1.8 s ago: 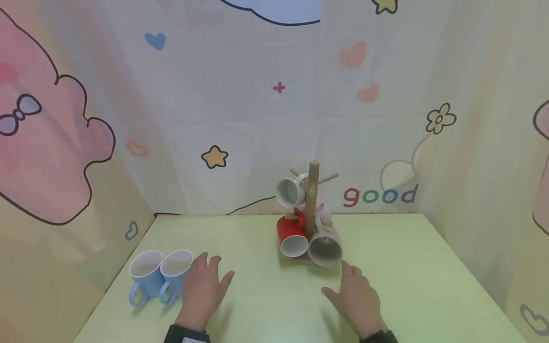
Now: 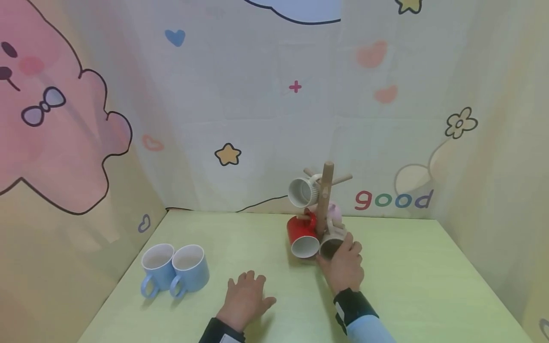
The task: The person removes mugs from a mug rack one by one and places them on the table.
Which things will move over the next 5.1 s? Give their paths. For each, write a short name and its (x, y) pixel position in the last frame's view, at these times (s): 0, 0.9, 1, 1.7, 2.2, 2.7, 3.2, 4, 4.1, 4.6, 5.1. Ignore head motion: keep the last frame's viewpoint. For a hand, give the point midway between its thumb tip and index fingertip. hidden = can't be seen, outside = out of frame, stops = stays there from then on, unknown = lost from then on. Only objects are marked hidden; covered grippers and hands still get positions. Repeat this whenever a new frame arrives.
beige mug: (333, 242) (338, 243) (340, 244) (362, 252) (363, 260) (357, 267) (348, 276) (319, 306) (317, 309) (314, 314) (313, 311)
left hand: (273, 284) (271, 286) (272, 286) (272, 288) (272, 287) (274, 286) (277, 282) (295, 282) (298, 286) (302, 300) (299, 300)
right hand: (333, 241) (337, 241) (339, 242) (363, 250) (365, 258) (358, 263) (347, 268) (320, 295) (317, 297) (313, 301) (315, 296)

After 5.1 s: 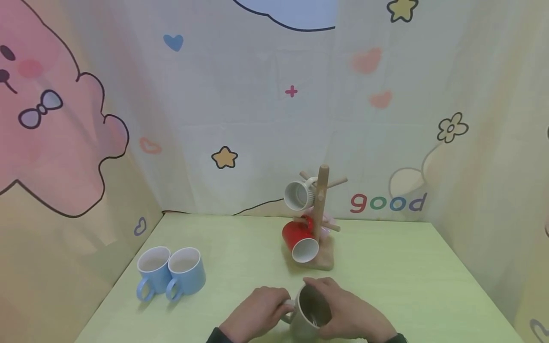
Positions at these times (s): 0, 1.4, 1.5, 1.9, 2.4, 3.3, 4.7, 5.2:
beige mug: (309, 313) (268, 272) (263, 269) (241, 264) (225, 261) (220, 264) stops
left hand: (296, 302) (256, 275) (253, 273) (237, 268) (223, 267) (219, 277) (245, 278) (263, 282)
right hand: (311, 297) (331, 293) stops

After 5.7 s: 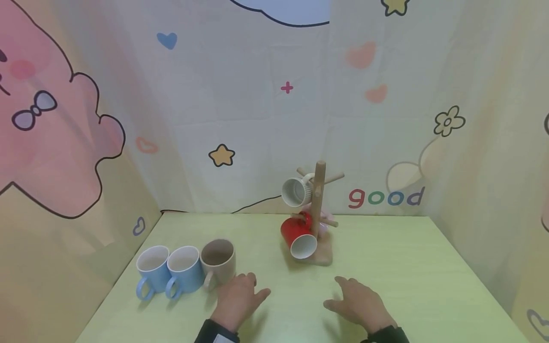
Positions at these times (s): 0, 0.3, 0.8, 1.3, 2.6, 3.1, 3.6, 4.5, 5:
red mug: (298, 237) (298, 237) (298, 237) (298, 237) (298, 237) (298, 237) (298, 237) (306, 241) (308, 243)
right hand: (330, 284) (324, 270) (313, 251) (307, 239) (329, 216) (332, 213) (330, 223) (317, 238) (319, 239)

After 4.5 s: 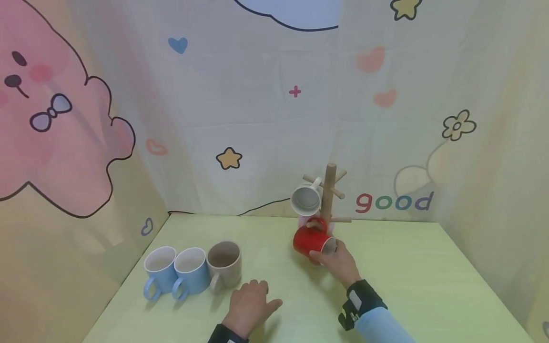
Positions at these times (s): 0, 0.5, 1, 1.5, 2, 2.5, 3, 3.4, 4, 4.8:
wooden mug rack: (326, 212) (326, 212) (326, 212) (326, 212) (326, 211) (325, 209) (325, 208) (326, 197) stops
right hand: (323, 242) (325, 242) (325, 242) (325, 241) (343, 215) (337, 213) (344, 207) (335, 207) (311, 200) (310, 200)

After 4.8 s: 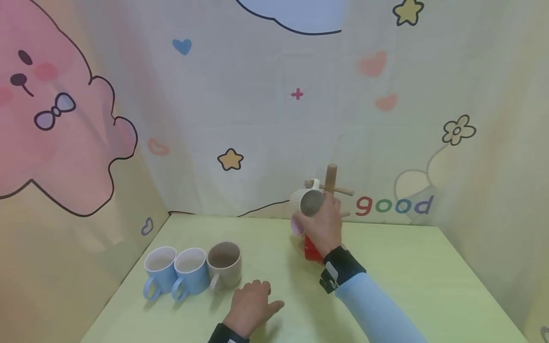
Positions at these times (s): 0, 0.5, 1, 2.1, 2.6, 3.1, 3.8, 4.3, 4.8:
white ribbed mug: (307, 201) (299, 199) (296, 222) (296, 294) (296, 305) (302, 310) (297, 285) (275, 267) (260, 264)
left hand: (279, 292) (279, 291) (277, 287) (277, 268) (287, 282) (290, 296) (284, 283) (270, 273) (262, 270)
right hand: (310, 202) (303, 200) (301, 220) (299, 286) (299, 295) (304, 296) (321, 269) (340, 271) (337, 275)

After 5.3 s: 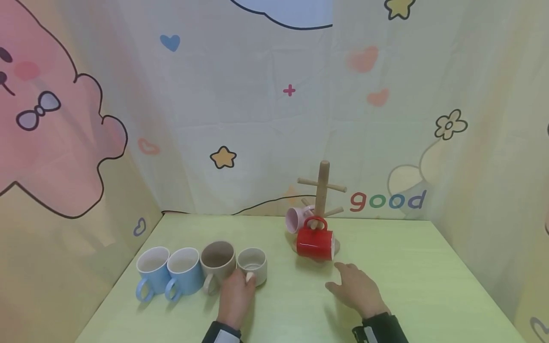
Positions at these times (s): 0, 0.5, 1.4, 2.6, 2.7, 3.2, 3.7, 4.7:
red mug: (315, 243) (315, 243) (315, 243) (315, 243) (315, 243) (314, 247) (310, 254) (306, 289)
left hand: (256, 272) (255, 273) (276, 271) (292, 265) (292, 265) (292, 263) (290, 261) (301, 269)
right hand: (332, 271) (333, 266) (332, 249) (324, 237) (326, 238) (324, 238) (321, 246) (310, 275)

